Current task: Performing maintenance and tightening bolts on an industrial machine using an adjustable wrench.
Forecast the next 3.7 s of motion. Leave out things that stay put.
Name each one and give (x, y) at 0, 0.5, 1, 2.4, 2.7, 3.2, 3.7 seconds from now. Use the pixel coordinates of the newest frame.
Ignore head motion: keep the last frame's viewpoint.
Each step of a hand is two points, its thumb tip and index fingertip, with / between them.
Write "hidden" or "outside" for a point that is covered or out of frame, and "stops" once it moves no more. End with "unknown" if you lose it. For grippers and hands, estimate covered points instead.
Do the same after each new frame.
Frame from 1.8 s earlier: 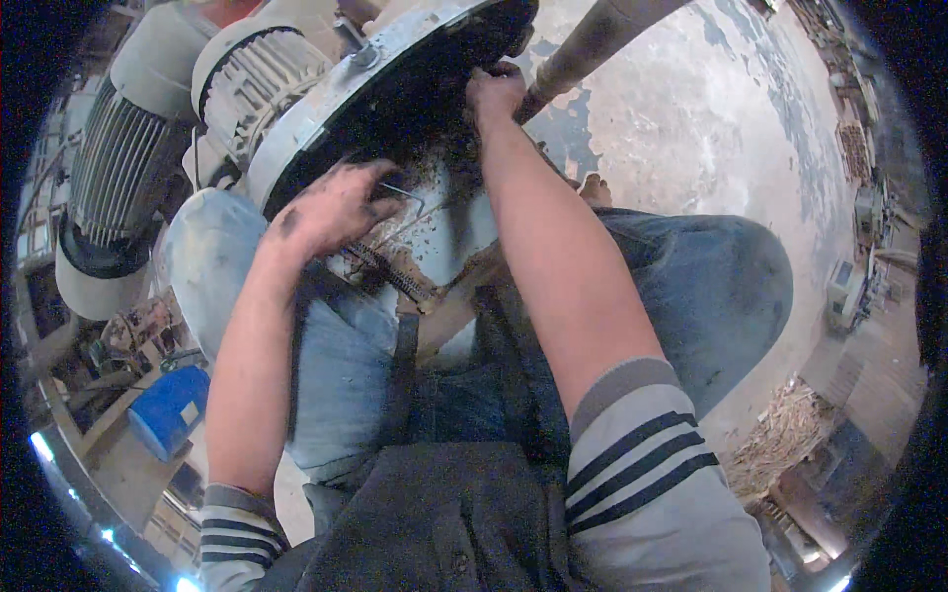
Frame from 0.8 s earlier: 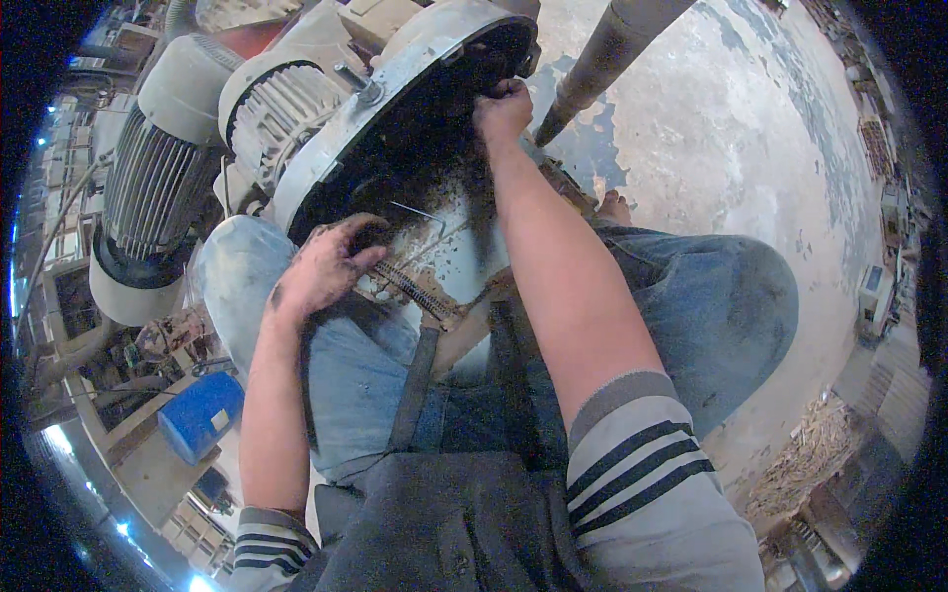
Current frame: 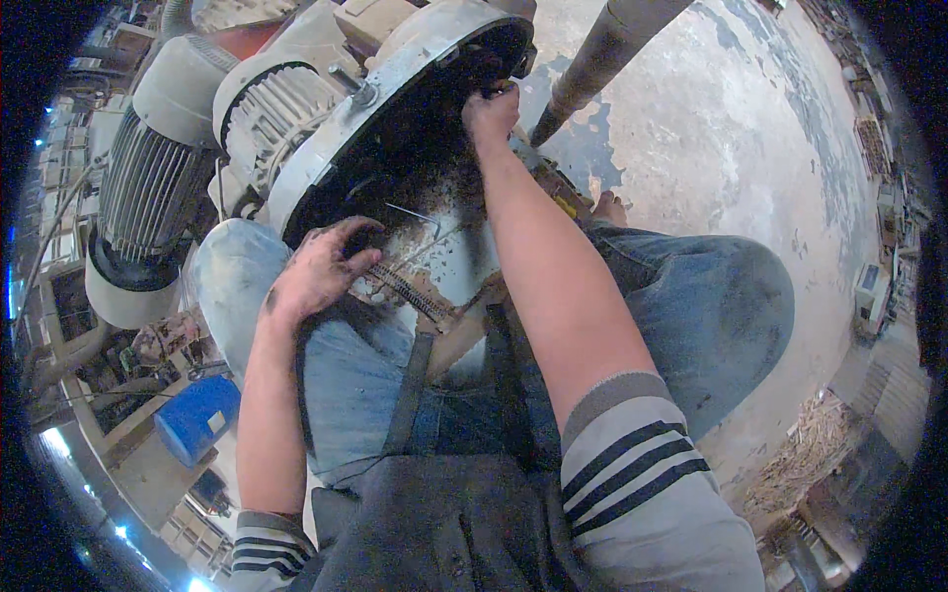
left hand: (377, 255)/(375, 230) (375, 255)/(372, 230) (376, 256)/(376, 231) (290, 187)/(292, 167) (267, 182)/(264, 164) (281, 182)/(277, 164) (294, 185)/(289, 166)
right hand: (472, 91)/(497, 84) (474, 96)/(498, 85) (472, 94)/(494, 83) (463, 84)/(505, 82) (468, 86)/(506, 80) (468, 88)/(498, 83) (467, 85)/(478, 82)

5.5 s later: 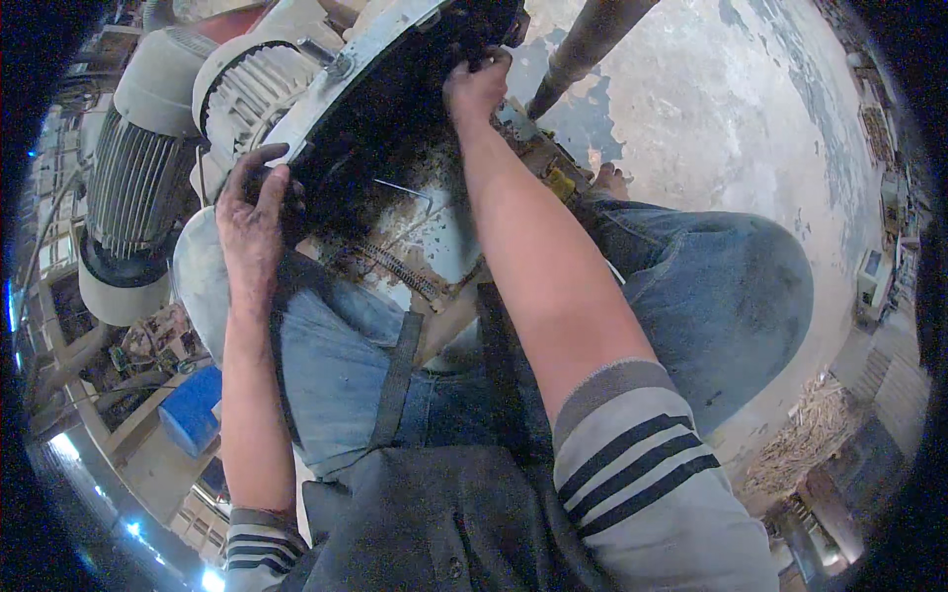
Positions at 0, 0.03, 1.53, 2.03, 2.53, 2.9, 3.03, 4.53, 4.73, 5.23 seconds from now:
long L-shaped steel hex key: (400, 188) (400, 188) (400, 188) (400, 188) (400, 188) (400, 188) (400, 188) hidden (529, 146) (542, 80)
left hand: (284, 169)/(284, 150) (285, 168)/(286, 150) (288, 167)/(287, 149) (283, 172)/(284, 153) (299, 160)/(300, 143) (292, 166)/(292, 148) (290, 171)/(288, 153) (337, 181)/(338, 156) (327, 195)/(331, 167) (540, 76)/(566, 88)
right hand: (460, 67)/(493, 52) (461, 64)/(495, 49) (453, 66)/(500, 43) (448, 56)/(484, 53) (469, 51)/(508, 45) (459, 52)/(505, 44) (453, 71)/(501, 64) (510, 158)/(512, 136) (609, 108)/(609, 82) (686, 117)/(698, 98)

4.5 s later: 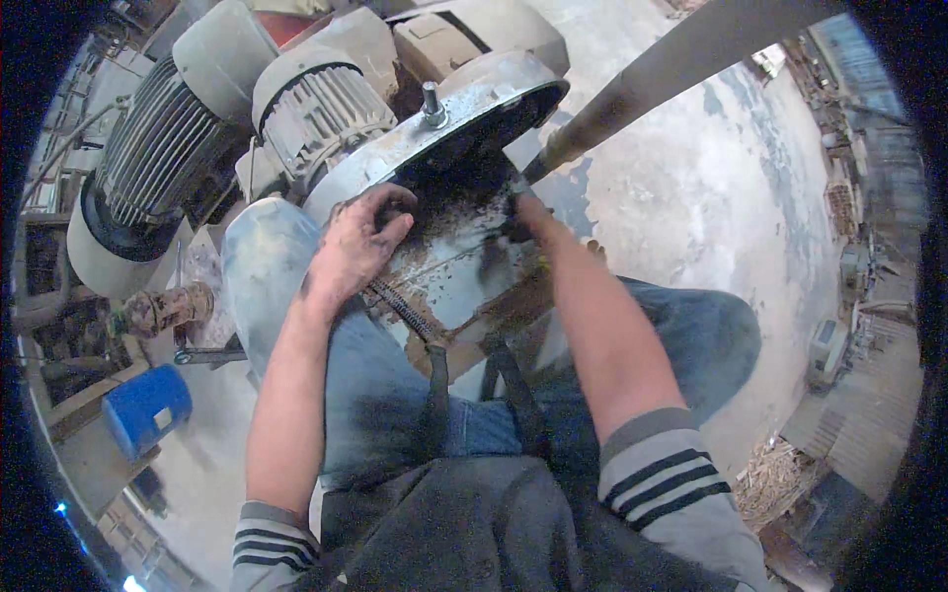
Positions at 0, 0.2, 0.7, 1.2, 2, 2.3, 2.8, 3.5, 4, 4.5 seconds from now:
long L-shaped steel hex key: hidden (535, 224) (585, 191) (490, 200) (475, 203) stops
left hand: (385, 225)/(386, 205) (380, 234)/(382, 212) (554, 175)/(564, 184) (495, 179)/(494, 179) (489, 171)/(486, 174) stops
right hand: (486, 231)/(488, 212) (581, 197)/(582, 176) (640, 207)/(648, 194) (525, 237)/(526, 223) (521, 226)/(518, 218) (516, 209)/(509, 211) (514, 217)/(523, 198) (511, 224)/(513, 203) (505, 216)/(519, 206) (513, 208)/(517, 203)

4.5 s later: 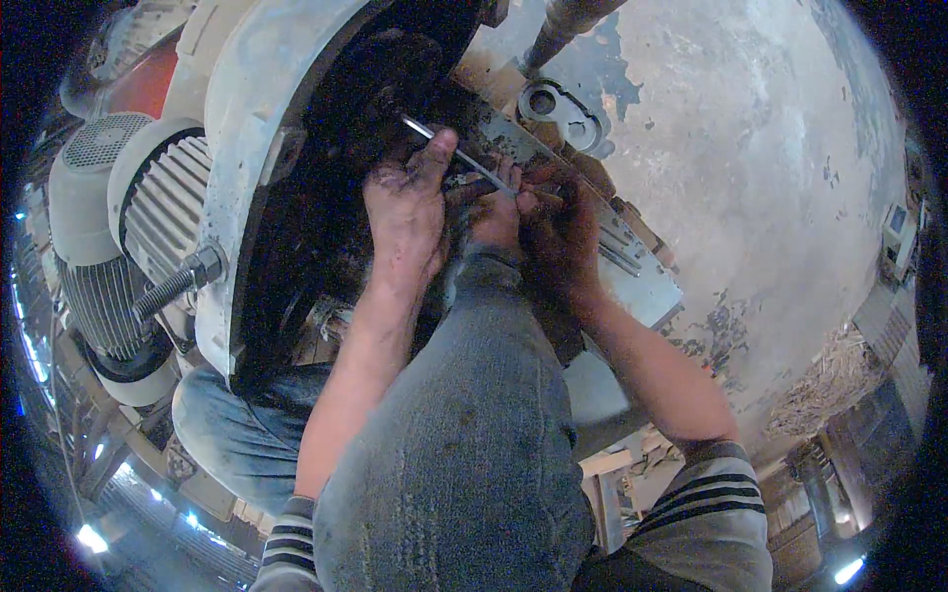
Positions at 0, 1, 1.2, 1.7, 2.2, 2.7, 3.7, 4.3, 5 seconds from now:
long L-shaped steel hex key: (468, 161) (471, 171) (474, 169) (478, 159) (476, 164) (476, 179) (470, 175) (499, 183) (426, 149)
left hand: (449, 137)/(448, 138) (439, 137)/(438, 131) (441, 135)/(446, 127) (431, 130)/(438, 126) (437, 128)/(435, 128) (436, 131)/(437, 137) (434, 126)/(440, 134) (458, 154)/(467, 148) (409, 192)/(420, 181)
right hand: (519, 195)/(531, 173) (521, 214)/(519, 187) (516, 221)/(517, 192) (532, 194)/(538, 167) (552, 222)/(559, 186) (545, 231)/(541, 198) (538, 224)/(536, 189) (581, 223)/(614, 181) (428, 136)/(467, 91)

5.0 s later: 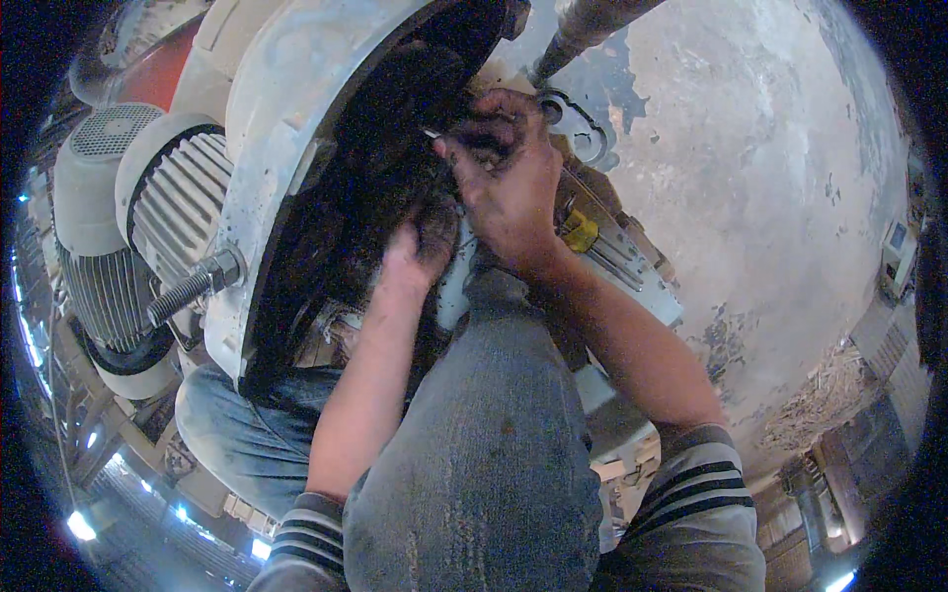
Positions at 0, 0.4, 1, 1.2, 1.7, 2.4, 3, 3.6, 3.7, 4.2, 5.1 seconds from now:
long L-shaped steel hex key: (441, 160) (420, 187) (360, 221) (358, 221) (498, 49) (494, 107) (461, 153) (427, 188) (422, 184) (370, 229) (461, 80)
left hand: (420, 200)/(432, 190) (379, 234)/(398, 221) (332, 273)/(299, 212) (334, 246)/(313, 214) (498, 146)/(470, 49) (422, 337)/(417, 284) (428, 309)/(420, 266) (374, 251)/(394, 235) (366, 259)/(385, 245) (303, 316)/(323, 303) (285, 306)/(274, 293)
right hand: (447, 148)/(488, 106) (437, 147)/(473, 106) (438, 130)/(446, 125) (436, 131)/(437, 125) outside (525, 90)/(539, 71) (471, 160)/(502, 117) (440, 237)/(475, 186) (434, 224)/(468, 181) (435, 155)/(453, 147) outside

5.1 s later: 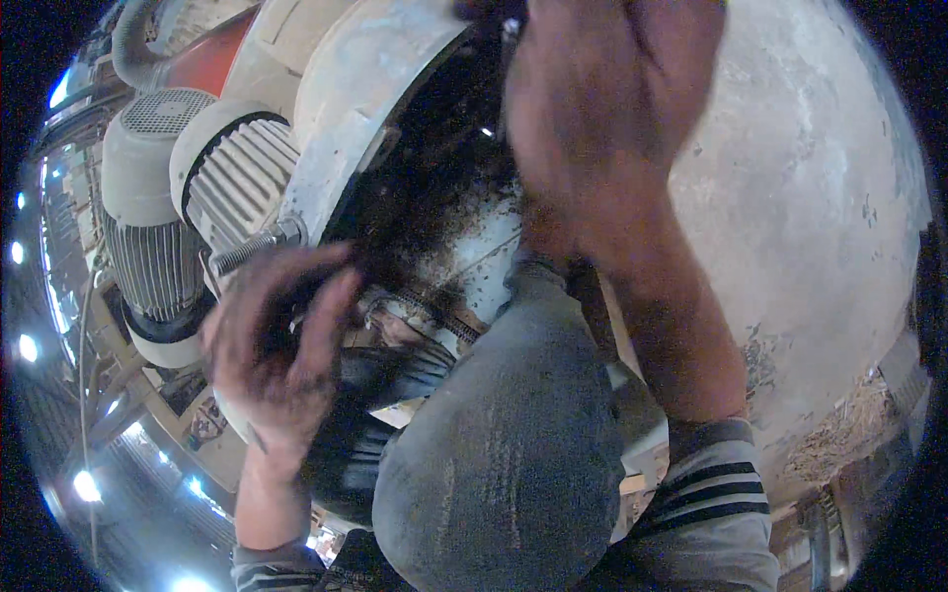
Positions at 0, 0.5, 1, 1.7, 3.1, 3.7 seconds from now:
long L-shaped steel hex key: (504, 81) (497, 96) (547, 78) (568, 77) (498, 180) (413, 250)
left hand: (338, 270)/(329, 256) (270, 168)/(250, 126) (382, 349)/(369, 324) (333, 301)/(360, 286) (344, 296)/(366, 284) (388, 318)/(371, 276)
right hand: outside outside outside outside (494, 215)/(511, 190) (414, 237)/(407, 250)

